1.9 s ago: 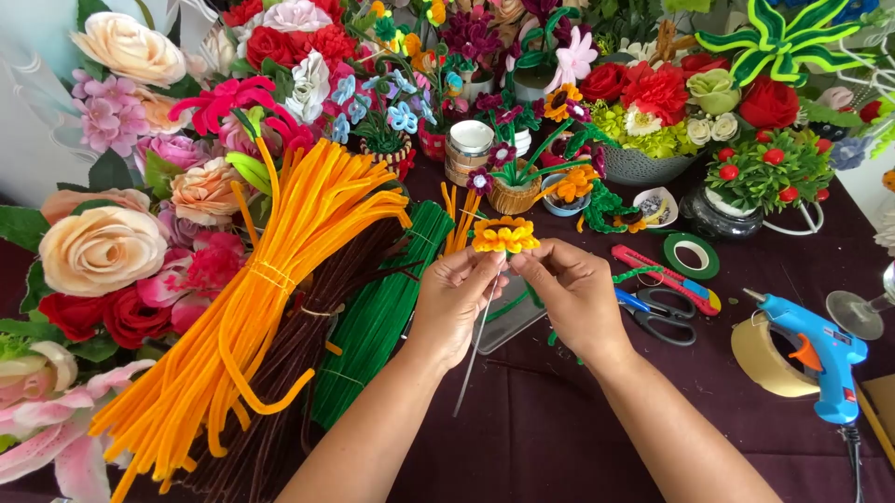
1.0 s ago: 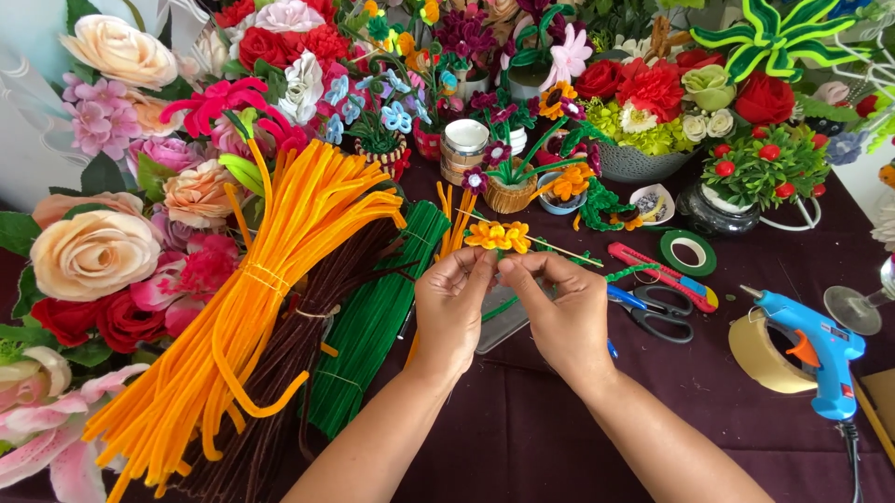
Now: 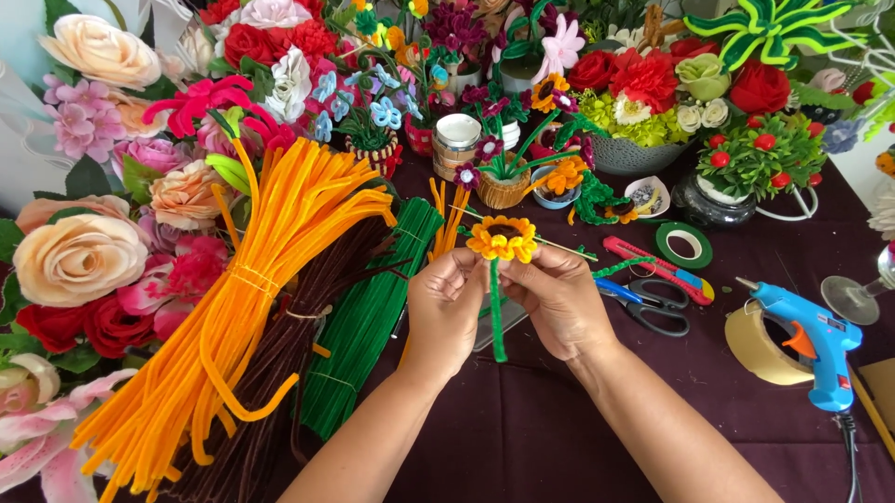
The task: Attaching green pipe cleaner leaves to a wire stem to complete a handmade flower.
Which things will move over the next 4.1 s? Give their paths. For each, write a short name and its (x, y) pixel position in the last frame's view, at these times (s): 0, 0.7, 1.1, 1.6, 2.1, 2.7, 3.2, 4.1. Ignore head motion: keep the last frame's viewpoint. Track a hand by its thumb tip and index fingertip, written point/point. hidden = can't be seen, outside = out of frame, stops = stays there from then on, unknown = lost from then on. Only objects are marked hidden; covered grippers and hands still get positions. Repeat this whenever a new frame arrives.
orange pipe cleaner flower with wire stem: (502, 240) (507, 240) (531, 222) (499, 237) (491, 238) (491, 243) (490, 239) (455, 222)
left hand: (495, 258)/(498, 278) (496, 258)/(504, 266) (515, 284)/(468, 225) (483, 254)/(490, 226) (483, 255)/(487, 222) (490, 260)/(493, 217) (480, 263)/(485, 215) (449, 239)/(444, 201)
right hand: (496, 260)/(499, 250) (499, 258)/(497, 252) (522, 236)/(520, 237) (500, 254)/(500, 262) (498, 258)/(498, 254) (507, 265)/(501, 261) (500, 261)/(507, 247) (497, 291)/(495, 293)

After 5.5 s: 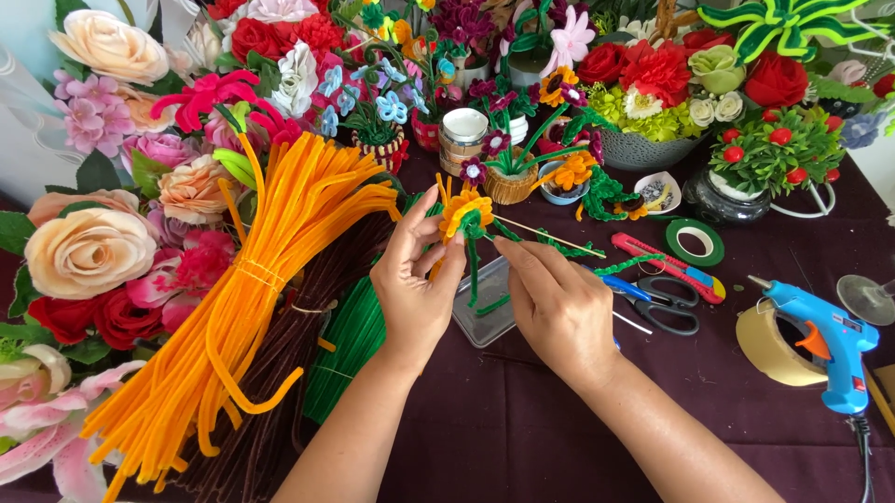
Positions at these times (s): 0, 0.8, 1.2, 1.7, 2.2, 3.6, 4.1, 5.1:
orange pipe cleaner flower with wire stem: (466, 215) (468, 217) (461, 217) (473, 222) (513, 246) (529, 257) (521, 247) (516, 247)
blue hot glue gun: (828, 335) (828, 335) (828, 335) (828, 335) (828, 335) (828, 335) (829, 331) (723, 310)
left hand: (459, 241)/(433, 190) (458, 236)/(440, 200) (462, 235)/(433, 204) (460, 241)/(437, 218) (495, 259)/(478, 246) (527, 283)/(525, 250) (517, 278)/(516, 244) (517, 278)/(520, 247)
right hand: (524, 254)/(494, 245) (508, 259)/(497, 249) (504, 264)/(497, 248) (481, 294)/(486, 272) (496, 320)/(509, 296) (564, 346)/(577, 323) (824, 368)/(867, 386) (684, 352)/(656, 347)

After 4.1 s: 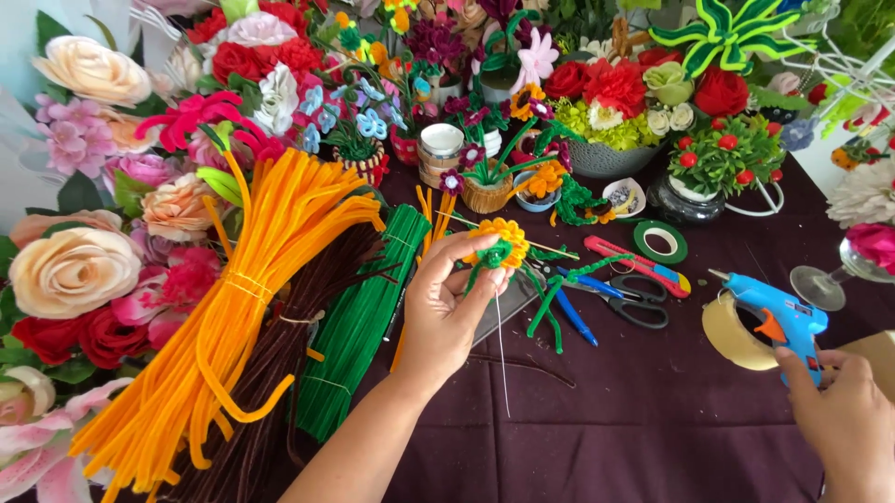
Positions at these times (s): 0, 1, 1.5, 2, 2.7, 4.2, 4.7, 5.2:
orange pipe cleaner flower with wire stem: (499, 246) (494, 245) (489, 242) (491, 242) (489, 242) (492, 247) (489, 245) (473, 233)
blue hot glue gun: (783, 316) (681, 294) (593, 315) (590, 313) (590, 315) (677, 295) (789, 312) (775, 318)
left hand: (497, 274)/(495, 243) (497, 274)/(498, 245) (491, 272)/(491, 240) (492, 273)/(490, 240) (494, 273)/(490, 240) (499, 270)/(495, 240) (491, 272)/(487, 239) (477, 259)/(468, 228)
right hand: (782, 350)/(820, 365) (652, 336)/(628, 335) (585, 354)/(603, 308) (584, 349)/(609, 303) (588, 351)/(612, 307) (682, 339)/(654, 313) (782, 318)/(799, 370) (624, 313)/(627, 302)

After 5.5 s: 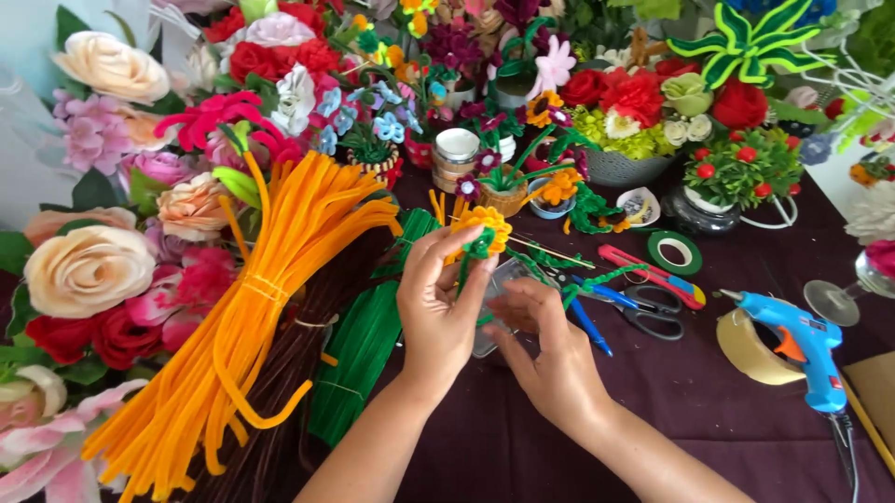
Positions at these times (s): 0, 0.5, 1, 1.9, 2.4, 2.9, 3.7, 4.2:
left hand: (489, 262)/(480, 231) (488, 260)/(482, 232) (478, 264)/(470, 239) (482, 259)/(480, 222) (474, 257)/(468, 208) (478, 263)/(458, 198) (480, 262)/(461, 200) (479, 255)/(434, 186)
right hand: (492, 335)/(510, 288) (513, 317)/(503, 284) (541, 303)/(524, 274) (560, 282)/(537, 258) (553, 278)/(528, 256) (512, 250)/(499, 247) (506, 250)/(498, 249) (509, 243)/(496, 240)

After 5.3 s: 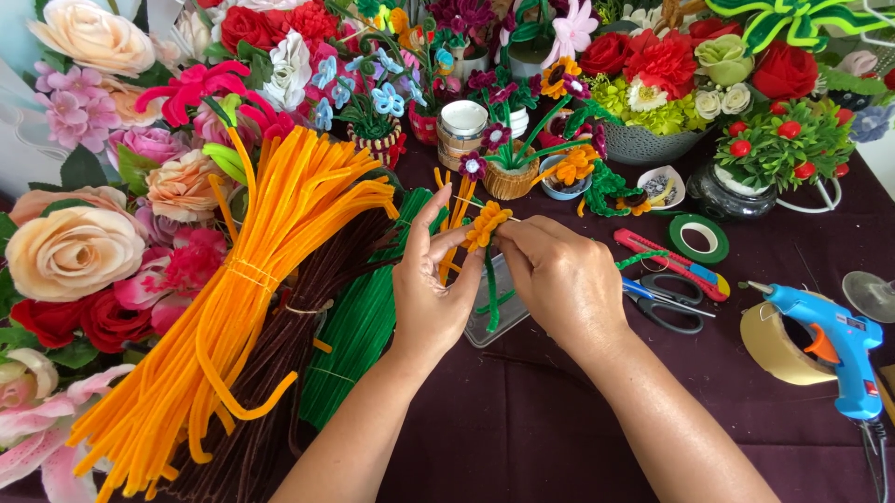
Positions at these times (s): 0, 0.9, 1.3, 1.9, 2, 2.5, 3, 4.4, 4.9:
orange pipe cleaner flower with wire stem: (487, 226) (486, 226) (486, 227) (486, 226) (486, 226) (489, 212) (498, 203) (482, 204) (490, 224)
left hand: (483, 254)/(448, 185) (480, 256)/(450, 188) (481, 259)/(454, 193) (479, 256)/(456, 195) (481, 257)/(459, 196) (486, 235)/(444, 162) (484, 227)/(461, 163) (477, 230)/(451, 168) (481, 228)/(474, 182)
right hand: (513, 233)/(500, 235) (514, 232)/(500, 234) (512, 231)/(499, 233) (513, 231)/(499, 231) (513, 231)/(499, 231) (515, 219)/(506, 218) (520, 213)/(510, 208) (512, 215)/(503, 212) (518, 230)/(509, 228)

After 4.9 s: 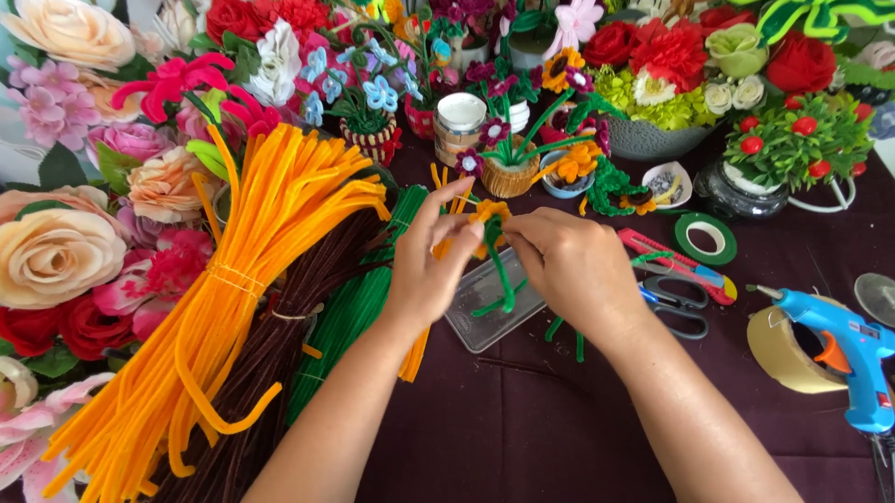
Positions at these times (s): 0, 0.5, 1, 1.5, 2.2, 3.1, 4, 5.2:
orange pipe cleaner flower with wire stem: (487, 226) (490, 271) (489, 258) (477, 230) (482, 231) (497, 252) (477, 221) (482, 227)
left hand: (477, 231)/(470, 182) (484, 258)/(488, 239) (486, 239)/(492, 229) (471, 225)/(477, 206) (482, 231)/(483, 210) (492, 255)/(500, 237) (486, 237)/(483, 220) (493, 242)/(490, 225)
right hand: (516, 233)/(507, 230) (522, 246)/(524, 259) (489, 210)/(461, 218) (486, 233)/(478, 216) (494, 226)/(491, 219) (505, 226)/(509, 214) (488, 227)/(493, 217) (495, 209)/(499, 238)

